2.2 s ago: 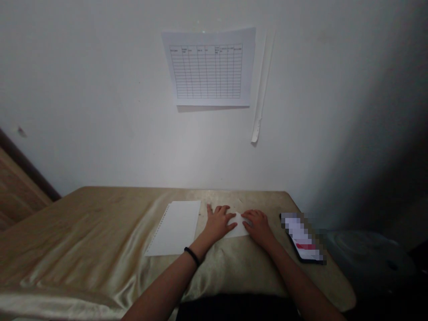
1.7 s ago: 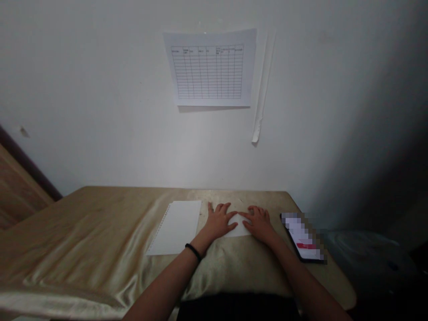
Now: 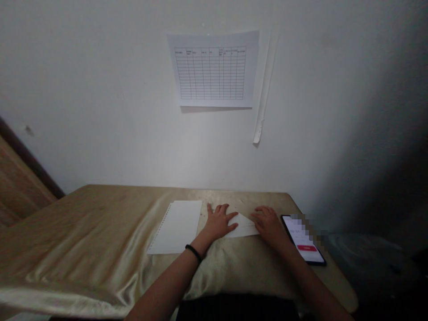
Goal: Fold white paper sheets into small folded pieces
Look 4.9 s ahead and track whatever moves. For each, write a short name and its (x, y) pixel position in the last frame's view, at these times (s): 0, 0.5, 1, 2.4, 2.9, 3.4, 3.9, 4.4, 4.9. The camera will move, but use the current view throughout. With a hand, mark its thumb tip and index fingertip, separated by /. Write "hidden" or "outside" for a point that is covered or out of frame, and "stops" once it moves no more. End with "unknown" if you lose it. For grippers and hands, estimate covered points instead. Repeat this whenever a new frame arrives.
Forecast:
small folded white paper: (241, 226) (239, 227) (238, 227) (239, 222) (239, 221) stops
left hand: (238, 225)/(238, 213) (238, 225)/(237, 215) (236, 228)/(234, 222) (239, 232)/(240, 221) (238, 231)/(239, 223) (238, 230)/(239, 223) stops
right hand: (257, 221)/(251, 215) (247, 221)/(241, 216) (247, 222)/(241, 217) (247, 223)/(243, 212) (248, 224)/(241, 222) (246, 228)/(240, 223) (244, 231)/(240, 223) (243, 225)/(241, 223) (245, 223)/(244, 225)

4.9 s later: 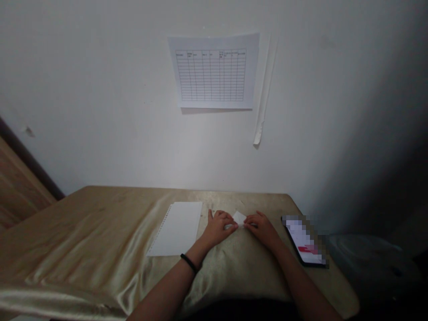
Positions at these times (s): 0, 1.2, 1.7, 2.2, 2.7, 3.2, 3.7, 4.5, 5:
small folded white paper: (239, 219) (238, 226) (237, 227) (238, 228) (238, 227) (241, 230) stops
right hand: (246, 225)/(244, 226) (243, 221)/(244, 222) (243, 220)/(244, 222) (244, 221)/(243, 220) (244, 224)/(243, 221) (247, 222)/(246, 217) (246, 223)/(245, 219) (245, 224)/(244, 219) (247, 224)/(247, 225)

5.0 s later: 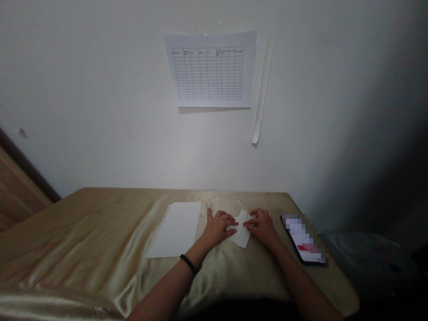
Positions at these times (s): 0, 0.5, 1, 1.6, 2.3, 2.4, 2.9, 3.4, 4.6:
right hand: (247, 224)/(246, 225) (250, 216)/(250, 217) (251, 214)/(249, 212) (245, 219)/(243, 220) (245, 221)/(244, 222) (245, 222)/(244, 224) (245, 232)/(246, 233) (247, 240)/(248, 237) (244, 213)/(245, 213)

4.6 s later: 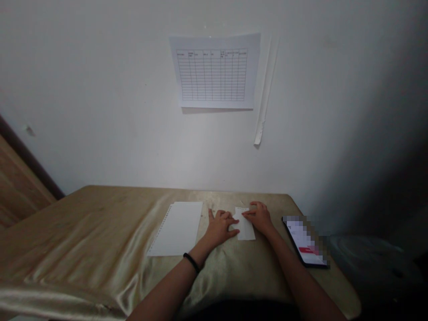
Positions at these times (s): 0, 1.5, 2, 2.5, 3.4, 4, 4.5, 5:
right hand: (245, 214)/(246, 213) (246, 213)/(245, 214) (245, 221)/(245, 221) (247, 232)/(248, 231) (247, 234)/(247, 234) (245, 216)/(246, 216) (245, 210)/(243, 207) (244, 215)/(243, 211)

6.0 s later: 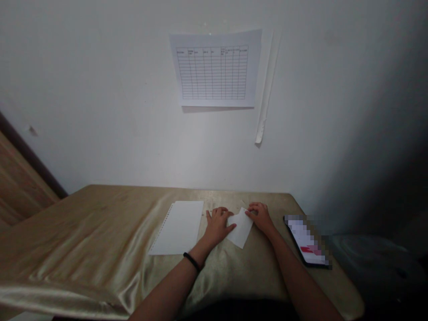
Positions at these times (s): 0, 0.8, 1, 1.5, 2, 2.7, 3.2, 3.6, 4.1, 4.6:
small folded white paper: (241, 227) (252, 204) (256, 198) (239, 212) (239, 215) (240, 218) stops
right hand: (247, 212)/(248, 212) (266, 199)/(264, 199) (266, 200)/(263, 197) (235, 224)/(235, 219) (245, 215)/(242, 212) (249, 215)/(247, 210) (248, 219)/(247, 213) stops

